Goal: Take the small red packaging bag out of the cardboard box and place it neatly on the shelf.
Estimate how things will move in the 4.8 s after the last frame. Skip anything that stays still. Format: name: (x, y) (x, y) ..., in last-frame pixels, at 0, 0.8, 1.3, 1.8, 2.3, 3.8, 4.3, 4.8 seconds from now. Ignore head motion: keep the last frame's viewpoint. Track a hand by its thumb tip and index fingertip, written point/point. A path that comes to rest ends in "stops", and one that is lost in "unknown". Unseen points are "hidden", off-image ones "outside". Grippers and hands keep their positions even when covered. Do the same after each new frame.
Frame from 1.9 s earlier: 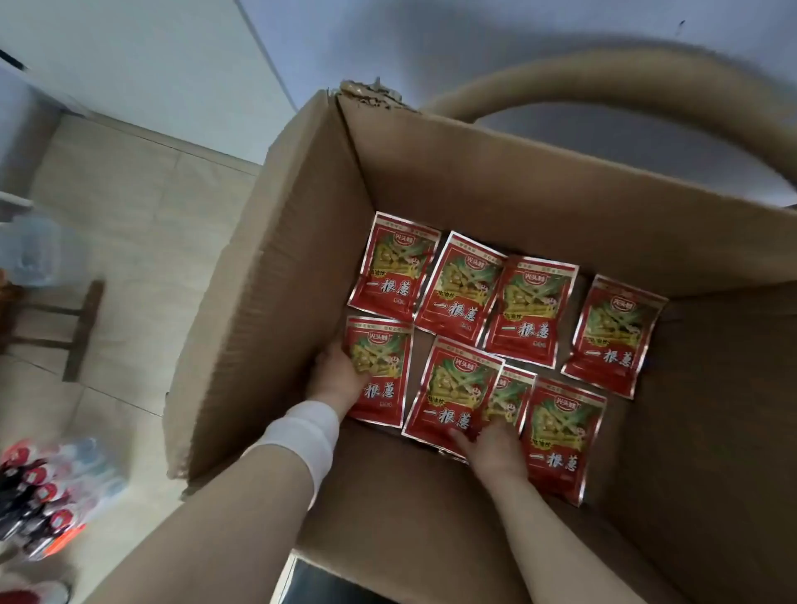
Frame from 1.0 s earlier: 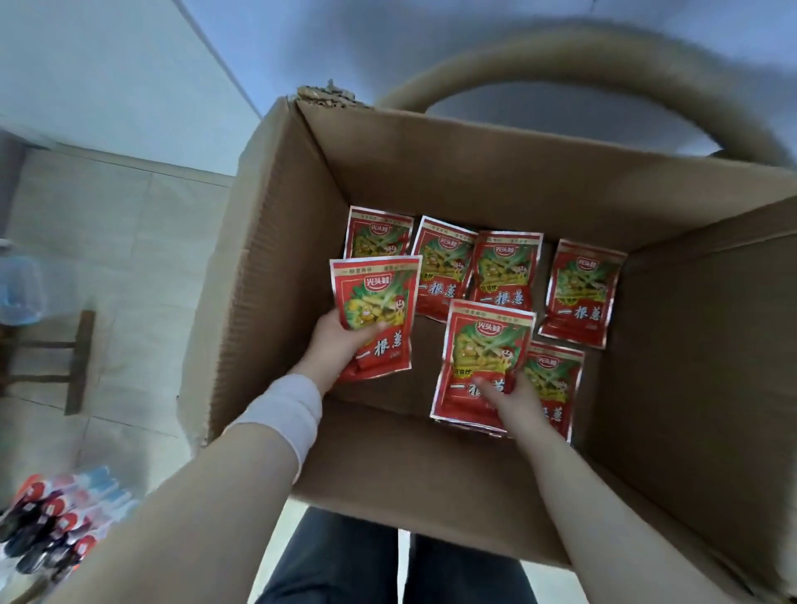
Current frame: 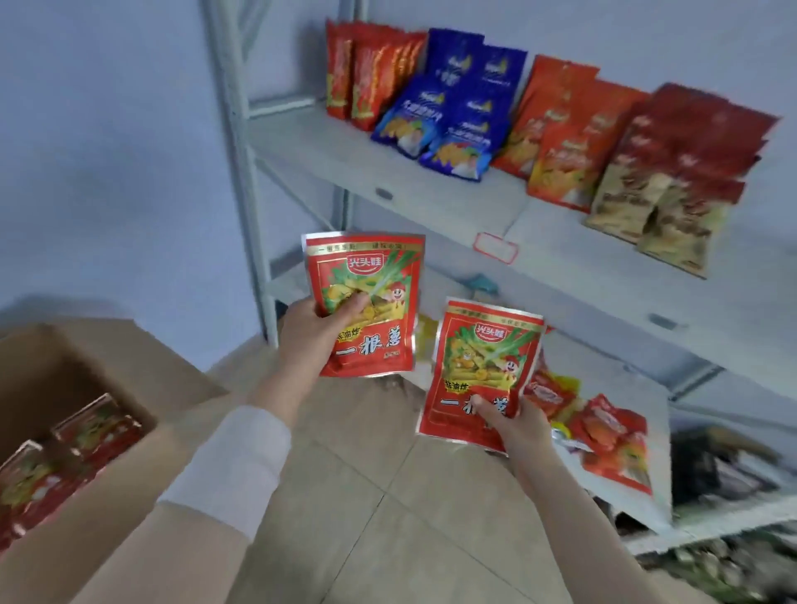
small red snack bag: (365, 304) (740, 230) (751, 226) (734, 217) (740, 213) hidden hidden hidden
small red snack bag: (481, 374) outside outside (788, 239) (784, 236) hidden hidden hidden
left hand: (370, 293)/(362, 293) (777, 204)/(758, 211) (784, 202)/(765, 213) (766, 200)/(748, 203) (767, 196)/(735, 180) (219, 422)/(211, 401) outside outside
right hand: (468, 395)/(479, 389) outside outside (796, 228)/outside outside (336, 406)/(333, 372) outside outside

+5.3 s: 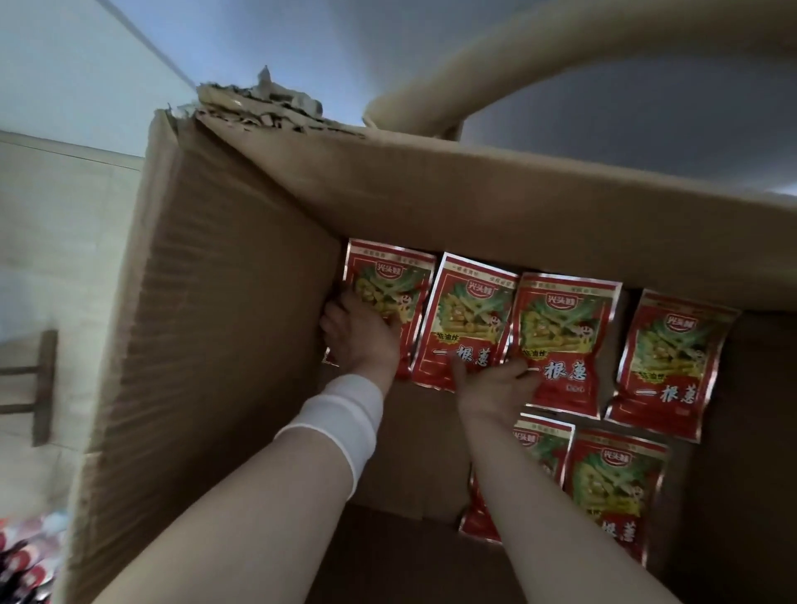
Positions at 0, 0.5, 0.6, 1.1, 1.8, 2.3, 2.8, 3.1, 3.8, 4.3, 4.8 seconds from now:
small red snack bag: (382, 303) (400, 327) (392, 333) hidden hidden hidden hidden hidden hidden hidden hidden
small red snack bag: (466, 323) (485, 368) (490, 398) hidden hidden hidden hidden hidden hidden hidden hidden
left hand: (393, 315)/(343, 291) (406, 343)/(382, 320) (407, 349)/(379, 316) unknown
right hand: (452, 350)/(518, 358) (462, 400)/(487, 387) (468, 429)/(490, 408) outside unknown

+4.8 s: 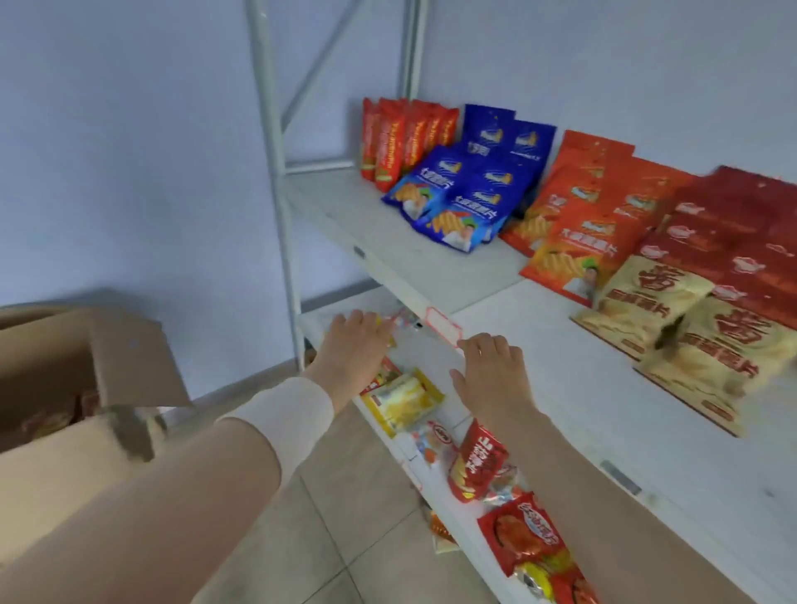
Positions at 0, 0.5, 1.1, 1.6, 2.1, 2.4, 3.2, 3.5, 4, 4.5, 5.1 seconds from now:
small red snack bag: (33, 416) (33, 416) (33, 416) (54, 432) (23, 427) outside (112, 314) (386, 375) (774, 422) outside outside
small red snack bag: (15, 493) (15, 493) (15, 493) (38, 497) (26, 498) (12, 451) (172, 424) (452, 569) outside outside outside
left hand: (373, 344)/(381, 319) outside outside (46, 432)/(33, 442) (17, 427)/(13, 437) outside (91, 304)/(100, 303) (378, 370)/(378, 371) (786, 411)/(776, 406) outside outside
right hand: (451, 372)/(466, 344) (52, 395)/(69, 377) (4, 459)/(31, 441) (31, 514)/(87, 488) (15, 513)/(38, 513) outside/(25, 460) (146, 446)/(183, 438) (422, 576)/(444, 580) outside outside outside

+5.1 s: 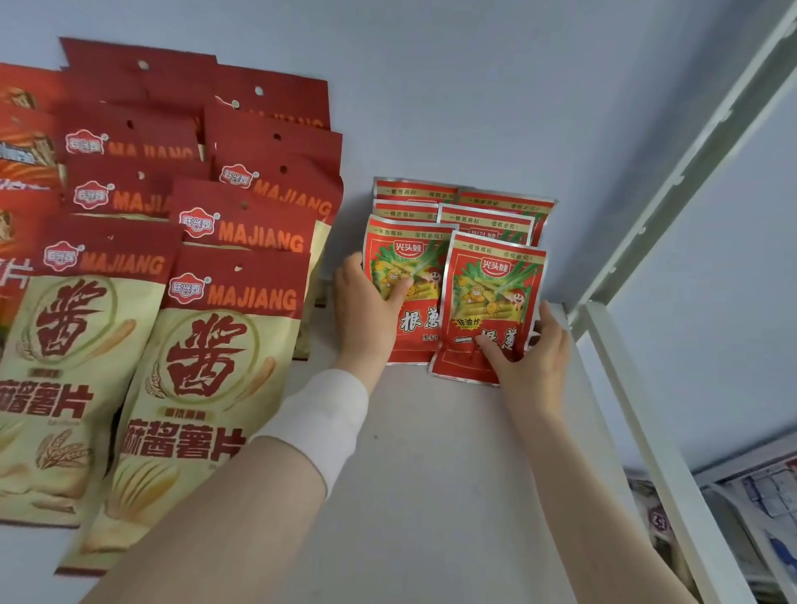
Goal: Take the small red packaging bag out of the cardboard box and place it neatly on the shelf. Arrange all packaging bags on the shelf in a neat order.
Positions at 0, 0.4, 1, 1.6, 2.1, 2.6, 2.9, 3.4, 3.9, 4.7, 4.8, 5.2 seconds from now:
small red snack bag: (406, 290) (409, 265) stops
small red snack bag: (488, 310) (492, 265) stops
small red snack bag: outside outside outside outside outside outside outside hidden hidden hidden hidden (332, 506)
small red snack bag: hidden hidden hidden hidden hidden hidden outside hidden hidden hidden hidden (533, 572)
left hand: (409, 275)/(372, 257) (379, 272)/(368, 220) unknown
right hand: (478, 332)/(537, 302) (443, 312)/(493, 274) unknown

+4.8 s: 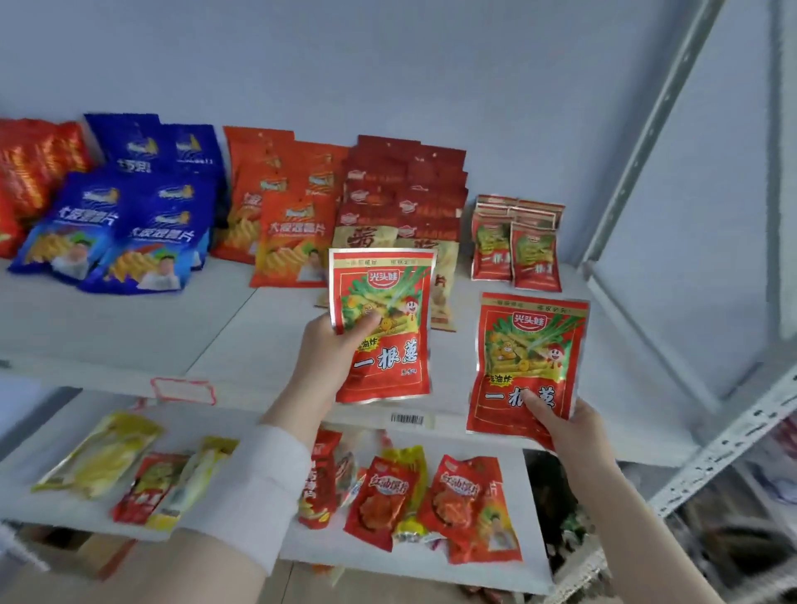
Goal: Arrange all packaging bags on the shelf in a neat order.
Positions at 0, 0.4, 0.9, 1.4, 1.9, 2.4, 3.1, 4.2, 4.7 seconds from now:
small red snack bag: (381, 325) (497, 279) (492, 266) (494, 269) (492, 253) (493, 248) (494, 237) stops
small red snack bag: (528, 369) (570, 301) (540, 267) (538, 273) (536, 261) (534, 257) (539, 245) (547, 247) (547, 247)
left hand: (381, 309)/(376, 318) (498, 262)/(491, 268) (496, 248)/(482, 251) (495, 247)/(471, 243) (496, 229)/(479, 228) (496, 225)/(480, 223) (497, 219)/(472, 215) (460, 209)/(459, 199) (364, 249)/(354, 231)
right hand: (519, 391)/(528, 394) (567, 314)/(573, 312) (538, 273)/(550, 272) (531, 263)/(553, 261) (530, 257)/(556, 248) (530, 254)/(546, 245) (532, 249)/(561, 239) (507, 224)/(509, 207) (411, 273)/(442, 251)

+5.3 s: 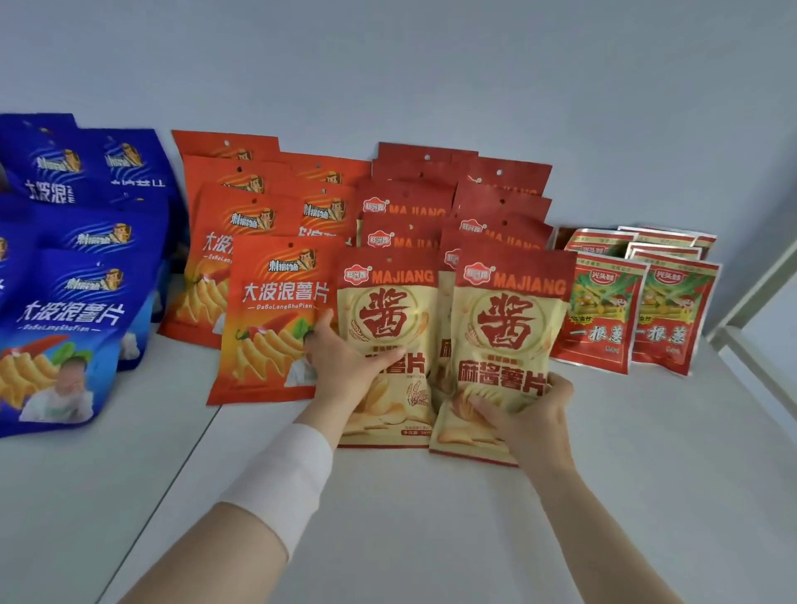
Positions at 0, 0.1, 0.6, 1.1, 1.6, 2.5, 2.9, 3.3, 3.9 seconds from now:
cream and maroon Majiang chip bag: (387, 346) (386, 336) (406, 315) (410, 296) (411, 291) (404, 297) stops
cream and maroon Majiang chip bag: (502, 355) (493, 343) (517, 320) (512, 303) stops
orange wavy chip bag: (276, 320) (276, 320) (276, 320) (276, 320) (276, 320) (276, 320) (276, 320) (280, 322) (308, 277)
orange wavy chip bag: (218, 268) (218, 268) (218, 268) (218, 268) (218, 268) (218, 268) (218, 268) (221, 266) (236, 265)
left hand: (403, 347)/(330, 309) (406, 341)/(342, 306) (412, 323)/(358, 271) (423, 302)/(367, 259) (420, 294)/(369, 254) (373, 265)/(369, 235) (194, 261)/(203, 247) (208, 269)/(191, 239) (220, 230)/(198, 228)
right hand: (469, 400)/(529, 373) (469, 384)/(524, 357) (483, 380)/(543, 329) (480, 359)/(552, 322) (479, 360)/(543, 338) (412, 284)/(435, 247) (291, 288)/(300, 264) (256, 336)/(326, 288) (277, 301)/(348, 275)

